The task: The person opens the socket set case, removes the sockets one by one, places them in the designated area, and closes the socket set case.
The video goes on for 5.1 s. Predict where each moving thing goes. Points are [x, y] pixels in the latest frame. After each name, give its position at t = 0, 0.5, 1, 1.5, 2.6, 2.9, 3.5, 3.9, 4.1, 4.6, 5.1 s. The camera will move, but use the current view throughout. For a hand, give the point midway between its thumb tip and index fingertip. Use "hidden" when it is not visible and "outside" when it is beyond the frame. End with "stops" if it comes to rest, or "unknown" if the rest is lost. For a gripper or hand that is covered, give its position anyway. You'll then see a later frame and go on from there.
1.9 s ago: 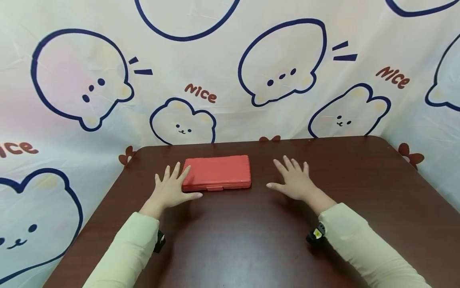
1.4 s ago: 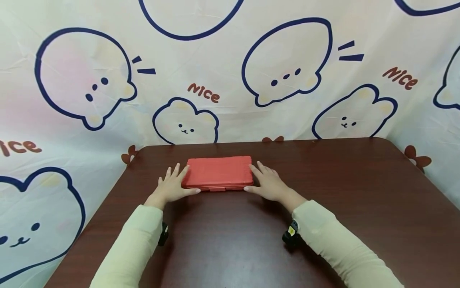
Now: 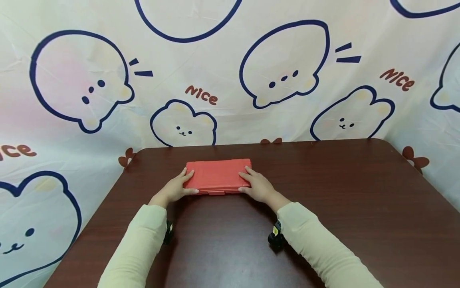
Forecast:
red plastic socket set case: [218, 177] [224, 182] [236, 191] [249, 198] [251, 199] [251, 199] [251, 199] [251, 196] [251, 196] [251, 195] [250, 199]
left hand: [191, 180] [197, 186] [208, 196] [220, 204] stops

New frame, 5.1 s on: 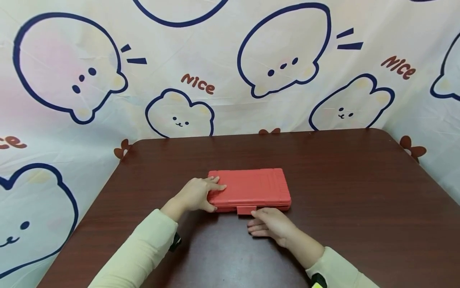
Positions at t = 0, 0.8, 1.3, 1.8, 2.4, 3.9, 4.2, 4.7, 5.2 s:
red plastic socket set case: [249, 190] [245, 196] [243, 200] [243, 199] [242, 196] stops
left hand: [217, 198] [214, 200] [210, 198] [196, 190] [207, 210] [212, 208] [212, 208] unknown
right hand: [247, 211] [271, 207] [274, 200] [273, 181] [271, 164] [265, 158] stops

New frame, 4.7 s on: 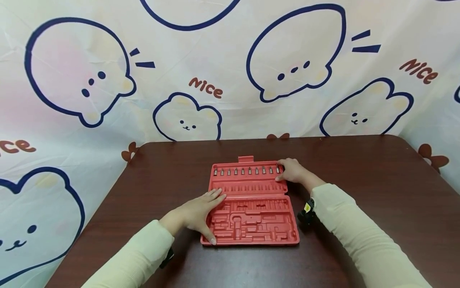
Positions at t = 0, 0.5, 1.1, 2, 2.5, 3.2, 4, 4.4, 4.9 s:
small metal bit socket: [277, 170] [278, 170] [279, 169] [300, 178] stops
right hand: [272, 169] [273, 166] [273, 166] [294, 173] [296, 173] [291, 168] [265, 167] [264, 173] [266, 167]

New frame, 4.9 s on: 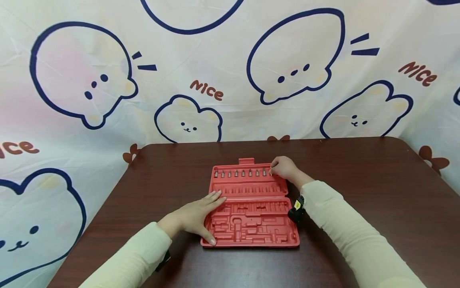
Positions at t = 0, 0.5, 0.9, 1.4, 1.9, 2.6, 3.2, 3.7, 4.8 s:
small metal bit socket: [271, 172] [271, 171] [276, 168] [294, 168] [311, 175] [309, 178] [309, 179] [309, 178] hidden
right hand: [266, 169] [266, 168] [272, 163] [291, 162] [306, 169] [303, 173] [302, 174] [304, 172] [279, 164]

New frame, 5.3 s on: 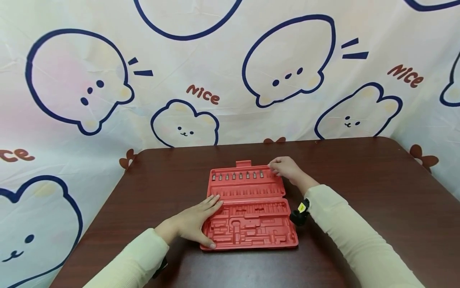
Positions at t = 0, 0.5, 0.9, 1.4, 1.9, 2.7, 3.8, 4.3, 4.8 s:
small metal bit socket: [262, 174] [262, 174] [261, 174] [262, 174] [262, 174] [271, 171] [304, 172] [313, 178] [312, 179]
right hand: [264, 165] [257, 170] [258, 170] [257, 168] [256, 170] [265, 165] [299, 166] [306, 171] [305, 172]

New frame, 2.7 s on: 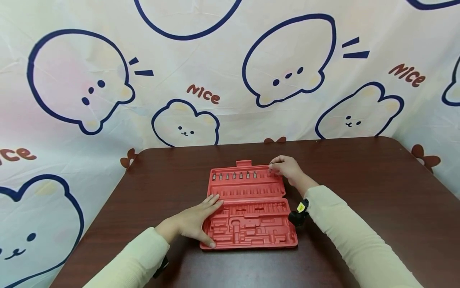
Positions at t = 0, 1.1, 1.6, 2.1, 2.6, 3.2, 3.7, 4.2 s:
small metal bit socket: [271, 170] [305, 172] [313, 178] stops
right hand: [265, 164] [300, 166] [307, 171] [306, 171] [305, 173] [307, 172] [301, 167] [282, 166]

